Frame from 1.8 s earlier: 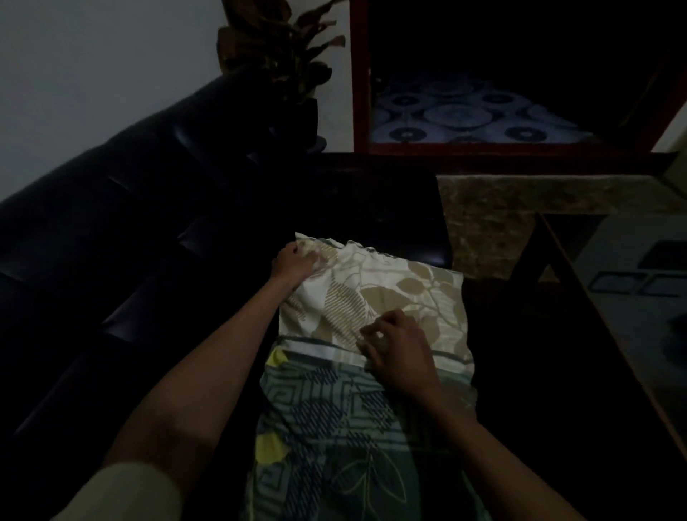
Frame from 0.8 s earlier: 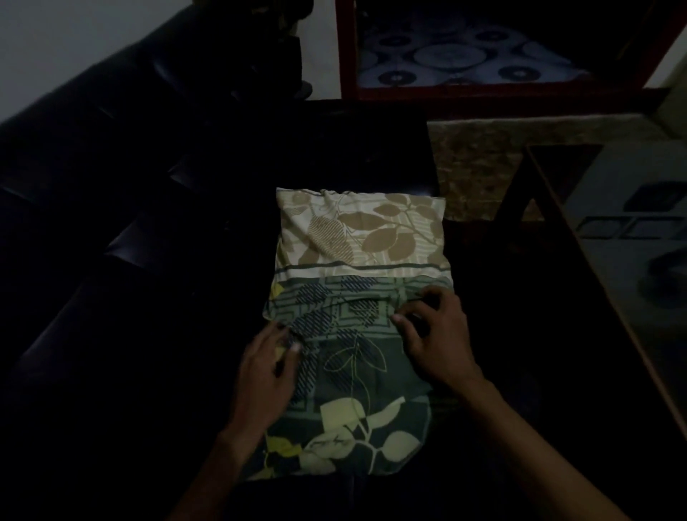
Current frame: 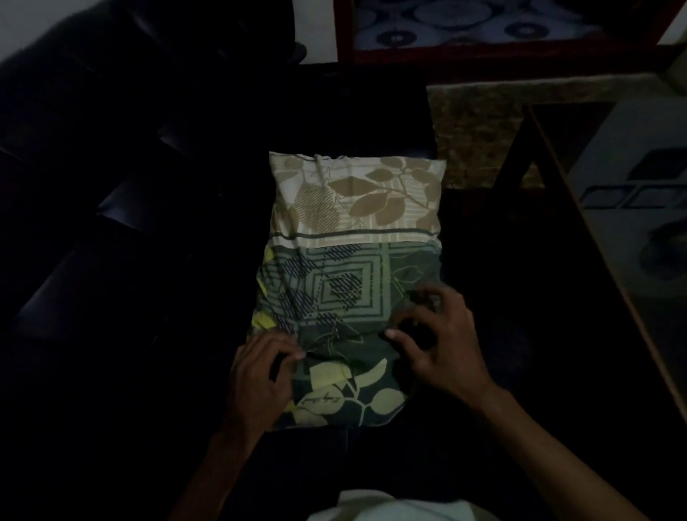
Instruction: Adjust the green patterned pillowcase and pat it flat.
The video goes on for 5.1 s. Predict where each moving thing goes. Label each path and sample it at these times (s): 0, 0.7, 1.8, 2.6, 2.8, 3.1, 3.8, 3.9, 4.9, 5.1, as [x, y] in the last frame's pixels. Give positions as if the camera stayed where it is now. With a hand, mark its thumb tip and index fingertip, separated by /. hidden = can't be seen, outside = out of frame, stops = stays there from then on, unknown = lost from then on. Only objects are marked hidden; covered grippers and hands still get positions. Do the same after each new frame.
pillow in green leaf-patterned pillowcase: [349, 285] [336, 265] [333, 267] [335, 267] [335, 271] [334, 264] [326, 256] [324, 255] [377, 263] [372, 266]
left hand: [294, 350]/[299, 353] [359, 358]/[346, 324] [364, 350]/[354, 324] [368, 336]/[360, 336] [363, 320]/[359, 336] [343, 295]/[341, 309] [322, 270]/[320, 290] [319, 272]/[318, 288] [389, 268]/[383, 280] [369, 287]/[389, 285]
right hand: [388, 332]/[397, 313] [400, 354]/[414, 325] [376, 305]/[379, 316] [400, 369]/[400, 341] [384, 349]/[399, 334] [377, 341]/[393, 329] [368, 330]/[378, 307] [361, 329]/[371, 317] [429, 301]/[436, 289] [428, 298]/[432, 288]

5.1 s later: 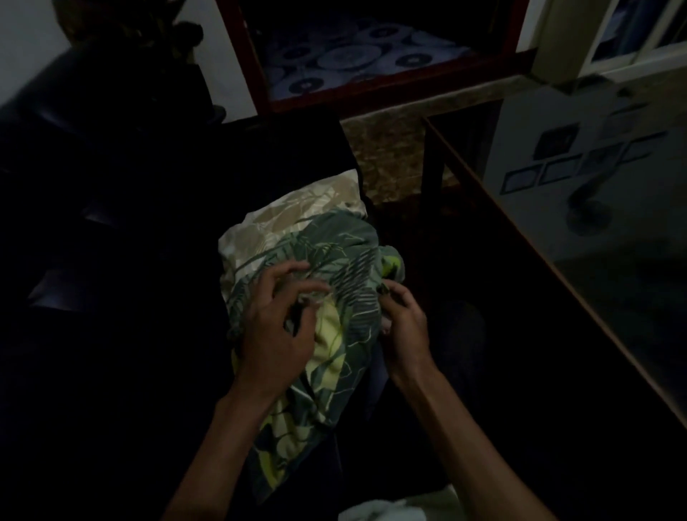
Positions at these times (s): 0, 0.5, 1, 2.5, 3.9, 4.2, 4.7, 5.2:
pillow in green leaf-patterned pillowcase: [311, 279] [296, 295] [283, 297] [315, 317] [312, 313] [321, 317] [328, 317] [330, 320]
left hand: [311, 298]/[325, 290] [324, 375]/[316, 378] [312, 390]/[304, 372] [392, 356]/[398, 362] [380, 397]/[369, 405] [400, 406]/[400, 408] [370, 344]/[363, 332] [324, 314]/[321, 319]
right hand: [372, 296]/[372, 286] [356, 291]/[357, 297] [358, 286]/[355, 297] [422, 366]/[410, 354] [405, 388]/[396, 367] [439, 374]/[423, 382] [443, 385]/[438, 383] [443, 379]/[440, 382]

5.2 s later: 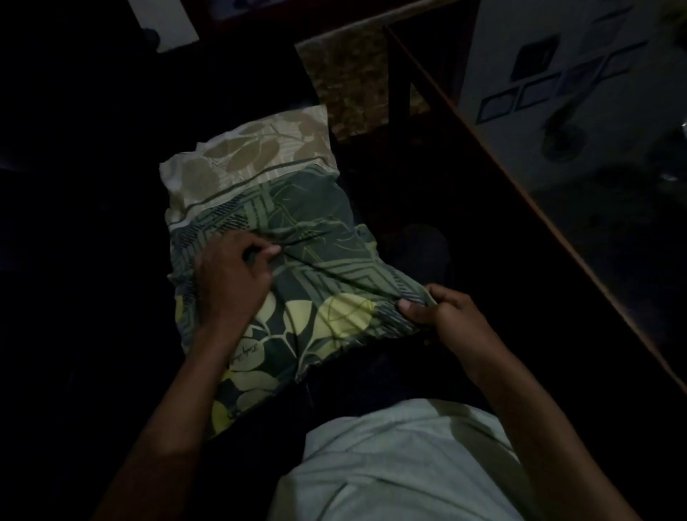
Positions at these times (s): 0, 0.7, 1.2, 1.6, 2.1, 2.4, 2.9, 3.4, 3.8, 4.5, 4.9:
pillow in green leaf-patterned pillowcase: [279, 252] [280, 253] [281, 252] [280, 253] [281, 255] [279, 257] [274, 258] [259, 247] [237, 220] [235, 221] [233, 226]
left hand: [274, 247]/[272, 254] [330, 199]/[322, 204] [340, 274]/[334, 239] [365, 287]/[362, 254] [376, 273]/[366, 232] [356, 256]/[348, 221] [328, 251]/[318, 217] [242, 261]/[213, 242] [197, 236]/[178, 218] [179, 362]/[171, 361] [195, 342]/[189, 324]
right hand: [398, 299]/[396, 303] [401, 313]/[410, 317] [395, 318]/[409, 316] [397, 319]/[415, 321] [407, 330]/[424, 323] [396, 305]/[419, 312] [386, 293]/[404, 303] [341, 276]/[346, 258] [343, 254]/[342, 235] [304, 313]/[292, 305] [281, 313]/[278, 292]

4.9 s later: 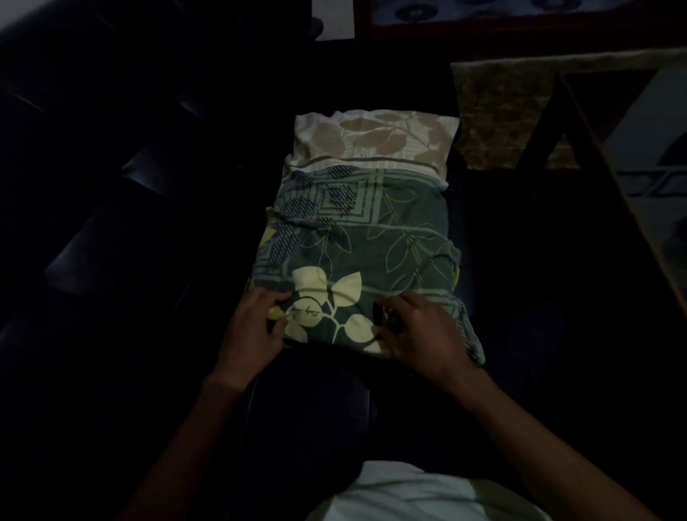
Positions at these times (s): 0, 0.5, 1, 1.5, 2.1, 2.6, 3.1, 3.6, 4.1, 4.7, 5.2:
pillow in green leaf-patterned pillowcase: [360, 228] [361, 232] [354, 234] [351, 234] [355, 256] [353, 270] [352, 273] [354, 273] [352, 274] [350, 258] [344, 259]
left hand: [285, 320]/[287, 302] [286, 312]/[291, 295] [430, 260]/[420, 242] [379, 234]/[381, 216] [287, 210]/[299, 227] [286, 188]/[303, 208] [284, 171]/[293, 194] [297, 160]/[312, 173] [294, 161]/[301, 179] [299, 217]/[284, 212] [291, 270]/[262, 255]
right hand: [375, 329]/[377, 306] [410, 294]/[411, 287] [448, 278]/[443, 268] [413, 218]/[409, 244] [407, 233]/[395, 243] [396, 180]/[405, 202] [397, 154]/[408, 187] [402, 143]/[402, 156] [407, 154]/[406, 169] [389, 200]/[410, 214] [370, 247]/[416, 217]

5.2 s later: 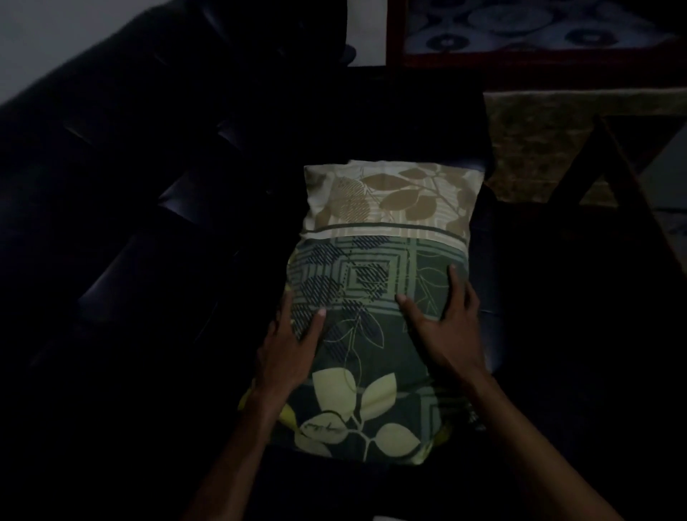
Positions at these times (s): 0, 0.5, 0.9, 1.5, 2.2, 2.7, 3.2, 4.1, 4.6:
pillow in green leaf-patterned pillowcase: [374, 303] [365, 277] [366, 285] [375, 291] [368, 290] [368, 286] [364, 276] [364, 276] [404, 266]
left hand: [319, 311]/[288, 289] [298, 293]/[263, 284] [321, 319]/[270, 296] [362, 323]/[321, 289] [425, 412]/[395, 321] [430, 410]/[395, 328] [321, 216]/[302, 210] [336, 253]/[317, 233] outside
right hand: [403, 295]/[452, 265] [419, 291]/[442, 279] [428, 399]/[435, 355] [437, 345]/[430, 329] [400, 292]/[401, 294] [403, 273]/[441, 261] [374, 233]/[402, 197] [440, 242]/[456, 228] outside

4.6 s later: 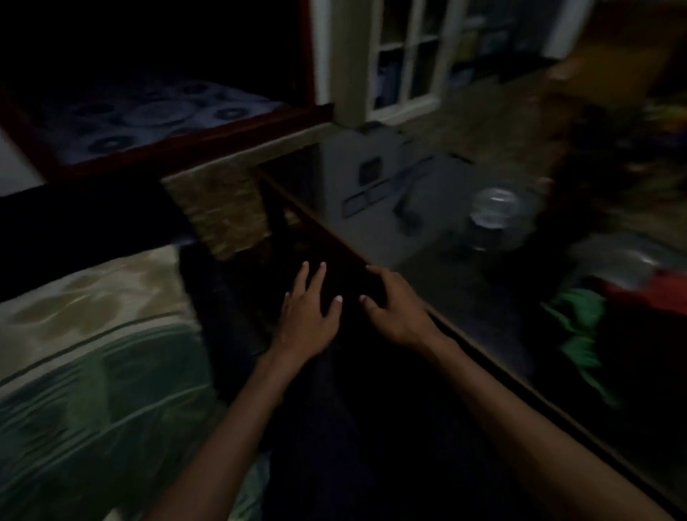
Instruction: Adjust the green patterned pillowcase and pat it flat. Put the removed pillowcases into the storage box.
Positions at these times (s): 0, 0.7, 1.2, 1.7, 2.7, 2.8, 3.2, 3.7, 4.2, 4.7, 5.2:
bundle of red and green pillowcases: [623, 322] [678, 332] outside hidden hidden hidden hidden hidden hidden hidden hidden
left hand: [341, 296]/[322, 264] [611, 382]/[598, 294] [659, 353]/[638, 321] unknown
right hand: [363, 301]/[369, 272] [653, 321]/outside outside unknown

